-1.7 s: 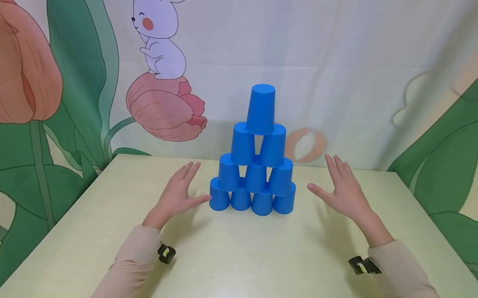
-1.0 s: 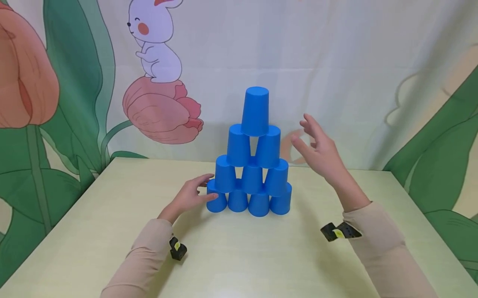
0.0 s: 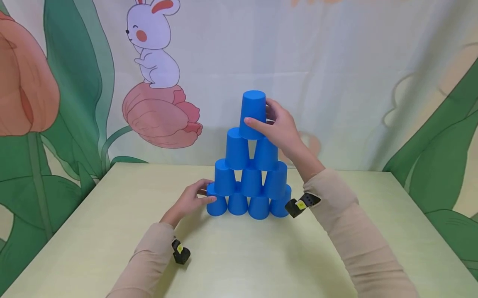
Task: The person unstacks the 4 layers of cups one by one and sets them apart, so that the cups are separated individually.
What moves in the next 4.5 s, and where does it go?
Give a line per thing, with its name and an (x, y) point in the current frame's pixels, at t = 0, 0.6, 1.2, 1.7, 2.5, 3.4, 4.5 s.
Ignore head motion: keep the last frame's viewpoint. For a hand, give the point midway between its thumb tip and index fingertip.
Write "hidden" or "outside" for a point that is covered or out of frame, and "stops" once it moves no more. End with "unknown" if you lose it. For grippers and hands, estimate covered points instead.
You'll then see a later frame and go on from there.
blue plastic cup: (253, 114) (259, 111) (286, 120) (302, 134) (321, 163) (323, 181) (321, 193)
right hand: (253, 112) (258, 112) (282, 119) (297, 133) (315, 158) (317, 175) (315, 187)

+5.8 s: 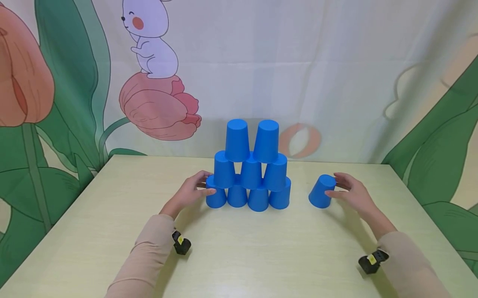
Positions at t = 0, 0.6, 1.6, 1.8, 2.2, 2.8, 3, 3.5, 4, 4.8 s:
blue plastic cup: (267, 141) (267, 141) (267, 141) (267, 141) (267, 141) (267, 141) (267, 141) (267, 142) (270, 141) (284, 144)
right hand: (323, 179) (321, 169) (295, 156) (291, 154) (282, 147) (272, 141) (269, 139) (264, 140) (268, 140) (281, 142)

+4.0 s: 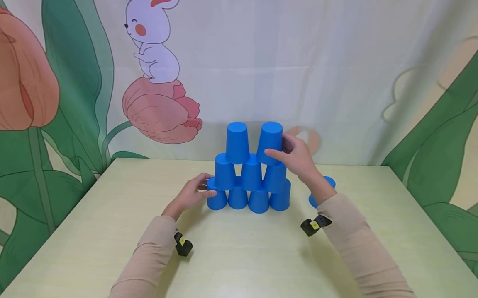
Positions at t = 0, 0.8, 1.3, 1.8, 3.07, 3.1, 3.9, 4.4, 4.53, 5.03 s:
blue plastic cup: (270, 143) (284, 146) (296, 150) (307, 157) (328, 185) (328, 185) (348, 193) stops
right hand: (267, 142) (280, 144) (291, 149) (302, 155) (323, 179) (323, 179) (343, 187) (348, 186) stops

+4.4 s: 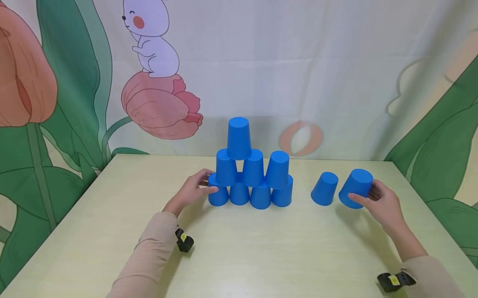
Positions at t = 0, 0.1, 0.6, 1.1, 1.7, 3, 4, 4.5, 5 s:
blue plastic cup: (356, 189) (355, 188) (353, 188) (347, 190) stops
right hand: (350, 182) (349, 182) (349, 181) (343, 183) (342, 185) (340, 172) (314, 163) (301, 156) (289, 150)

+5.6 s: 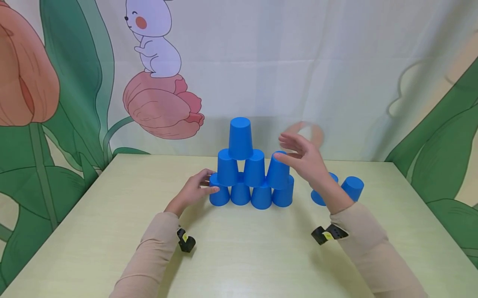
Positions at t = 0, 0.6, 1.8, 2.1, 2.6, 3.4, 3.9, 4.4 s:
blue plastic cup: (240, 138) (240, 138) (240, 138) (240, 139) (241, 139) (249, 143) (259, 147) (274, 154)
right hand: (275, 144) (264, 138) (244, 134) (241, 134) (242, 134) (250, 138) (261, 143) (274, 149)

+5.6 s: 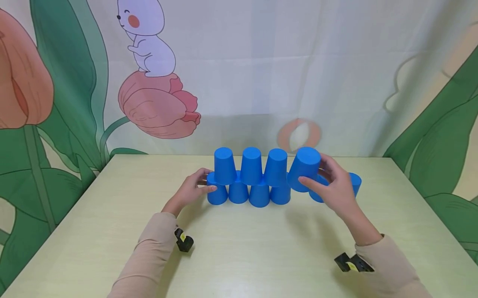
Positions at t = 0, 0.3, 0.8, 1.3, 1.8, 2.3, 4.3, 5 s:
blue plastic cup: (304, 170) (313, 175) (327, 180) (343, 184) (359, 185) (376, 182) (375, 190) (372, 192)
right hand: (301, 164) (309, 168) (323, 173) (340, 178) (353, 180) (368, 175) (368, 182) (364, 184)

